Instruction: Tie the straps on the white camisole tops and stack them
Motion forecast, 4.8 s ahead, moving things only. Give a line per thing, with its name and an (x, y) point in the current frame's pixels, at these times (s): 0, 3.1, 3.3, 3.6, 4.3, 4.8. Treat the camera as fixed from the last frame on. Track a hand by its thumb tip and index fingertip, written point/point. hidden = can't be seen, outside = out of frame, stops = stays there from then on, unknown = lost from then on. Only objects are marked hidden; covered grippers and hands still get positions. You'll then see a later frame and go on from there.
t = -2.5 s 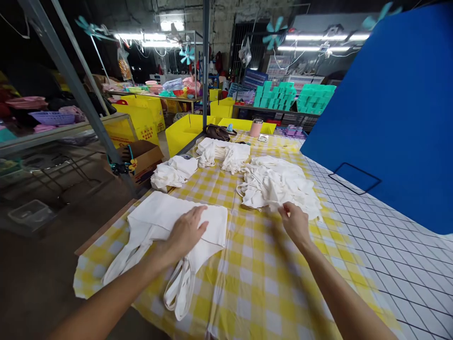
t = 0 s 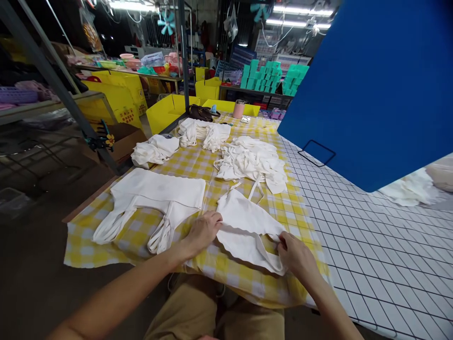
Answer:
white camisole top: (249, 230) (267, 306) (270, 291) (248, 249) (246, 246) (245, 245)
left hand: (218, 222)/(221, 225) (159, 247)/(155, 248) (198, 219)/(184, 221) (214, 211)/(209, 212) (211, 209)/(216, 203) (208, 210)/(215, 197)

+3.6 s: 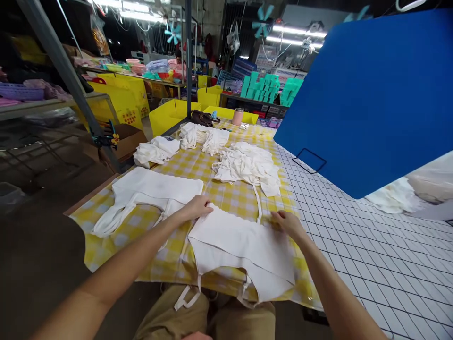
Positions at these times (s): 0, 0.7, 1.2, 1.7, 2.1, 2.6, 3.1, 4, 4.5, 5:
white camisole top: (241, 246) (240, 244) (238, 243) (239, 243) (246, 236) (246, 225) (247, 226) (242, 225) stops
left hand: (210, 209)/(205, 209) (207, 208)/(212, 202) (204, 208)/(211, 197) (204, 209)/(211, 197) (205, 204)/(214, 194) (228, 224)/(230, 208) (250, 233)/(252, 216) (285, 282)/(282, 243) unknown
right hand: (267, 215)/(275, 225) (254, 210)/(260, 214) (254, 216)/(257, 219) (279, 230)/(290, 237) (290, 223)/(294, 230) (269, 224)/(270, 214) (276, 277)/(282, 285) (278, 307)/(274, 313) unknown

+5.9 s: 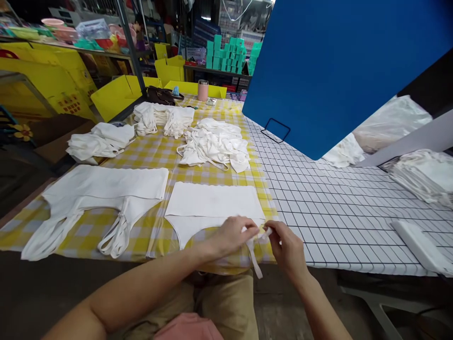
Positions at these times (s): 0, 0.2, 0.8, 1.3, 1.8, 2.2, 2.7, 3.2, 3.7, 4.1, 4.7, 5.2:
left hand: (256, 228)/(256, 235) (234, 218)/(235, 215) (235, 211)/(236, 213) (236, 211)/(236, 213) (235, 211)/(235, 214) (233, 218)/(236, 216) (229, 228)/(234, 215) (181, 247)/(192, 232) (183, 250)/(193, 232) (183, 249)/(193, 231) (203, 246)/(204, 256) (193, 238)/(194, 247)
right hand: (270, 229)/(264, 229) (257, 221)/(253, 221) (246, 213)/(239, 213) (246, 212)/(238, 212) (242, 211)/(238, 211) (249, 227)/(246, 223) (270, 276)/(273, 265) (164, 282)/(164, 284) (234, 296)/(244, 313) (243, 264)/(244, 263) (240, 225)/(228, 219) (209, 231)/(204, 235)

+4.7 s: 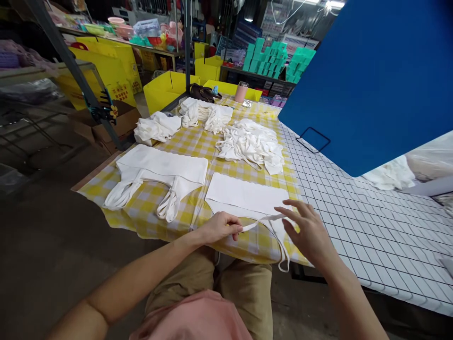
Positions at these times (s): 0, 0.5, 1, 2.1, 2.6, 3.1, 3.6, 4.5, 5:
left hand: (245, 229)/(242, 238) (237, 221)/(235, 229) (232, 221)/(229, 229) (227, 225)/(223, 234) (223, 225)/(217, 236) (228, 208)/(231, 204) (231, 200)/(232, 201) stops
right hand: (284, 218)/(271, 211) (247, 219)/(240, 222) (253, 219)/(256, 237) (261, 228)/(257, 231) (262, 225)/(257, 227) (256, 214)/(248, 206) (248, 205)/(242, 203) (242, 198)/(236, 203) (238, 198)/(232, 198)

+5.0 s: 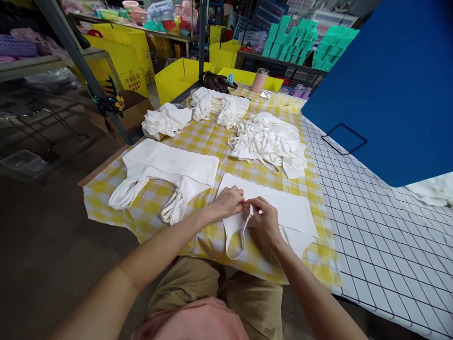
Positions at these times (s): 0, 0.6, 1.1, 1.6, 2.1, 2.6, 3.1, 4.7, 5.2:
white camisole top: (266, 205) (265, 209) (263, 206) (266, 206) (283, 189) (265, 225) (309, 248) (324, 132) (245, 121)
left hand: (242, 206)/(241, 209) (236, 209)/(243, 213) (229, 182)/(230, 177) (233, 176)/(233, 174) (225, 176)/(227, 177) (207, 220)/(220, 221) (218, 189)/(217, 194) (238, 49)/(227, 73) (127, 30)/(139, 57)
right hand: (251, 206)/(243, 206) (247, 275)/(247, 258) (294, 241)/(291, 232) (302, 202)/(304, 201) (339, 223)/(335, 220) (319, 265)/(308, 260) (434, 265)/(424, 263) outside (415, 82)/(389, 110)

